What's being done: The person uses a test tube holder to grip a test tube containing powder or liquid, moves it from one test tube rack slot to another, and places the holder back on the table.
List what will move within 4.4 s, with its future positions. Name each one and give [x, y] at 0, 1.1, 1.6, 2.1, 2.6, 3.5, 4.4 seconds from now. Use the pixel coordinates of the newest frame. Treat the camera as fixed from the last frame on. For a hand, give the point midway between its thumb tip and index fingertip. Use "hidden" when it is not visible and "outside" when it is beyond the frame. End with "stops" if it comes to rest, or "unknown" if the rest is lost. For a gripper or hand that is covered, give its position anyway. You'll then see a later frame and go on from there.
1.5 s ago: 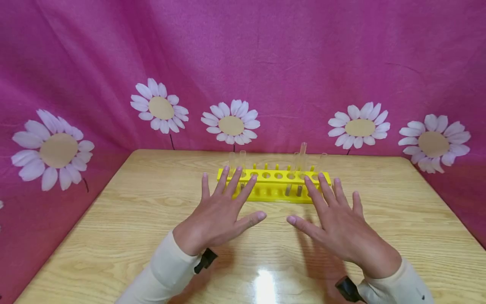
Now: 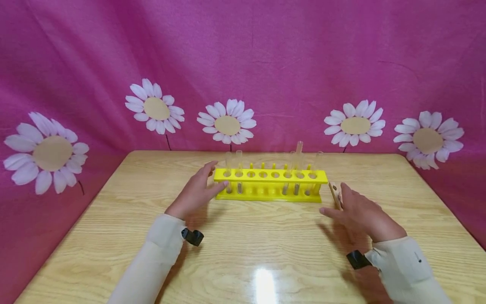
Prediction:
wooden test tube holder clamp: [336, 199] [340, 205] [340, 205] [338, 200] [350, 174] [297, 149] [251, 159]
right hand: [329, 195] [338, 210] [338, 211] [341, 209] [352, 184] [302, 159] [257, 168]

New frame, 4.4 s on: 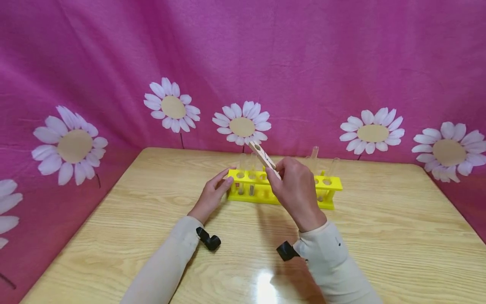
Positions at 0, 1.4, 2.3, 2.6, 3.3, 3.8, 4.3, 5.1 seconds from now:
wooden test tube holder clamp: [267, 161] [261, 175] [262, 172] [265, 167] [282, 160] [278, 166] [276, 176] [275, 178]
glass test tube with dark powder: [253, 173] [253, 173] [254, 167] [257, 160] [272, 154] [268, 160] [267, 171] [266, 174]
right hand: [273, 170] [269, 184] [271, 181] [274, 176] [291, 171] [287, 177] [285, 185] [283, 187]

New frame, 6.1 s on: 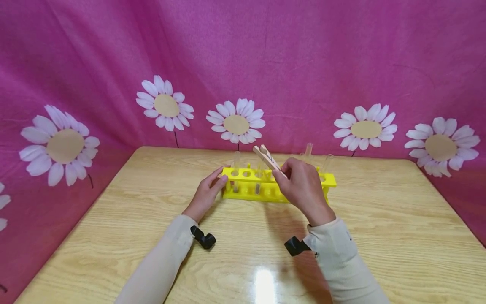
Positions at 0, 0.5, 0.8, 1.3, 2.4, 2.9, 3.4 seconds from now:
wooden test tube holder clamp: [272, 162] [275, 157] [280, 158] [319, 155] [359, 183] [354, 202] [353, 205]
right hand: [279, 173] [282, 169] [287, 169] [323, 165] [360, 189] [356, 207] [353, 209]

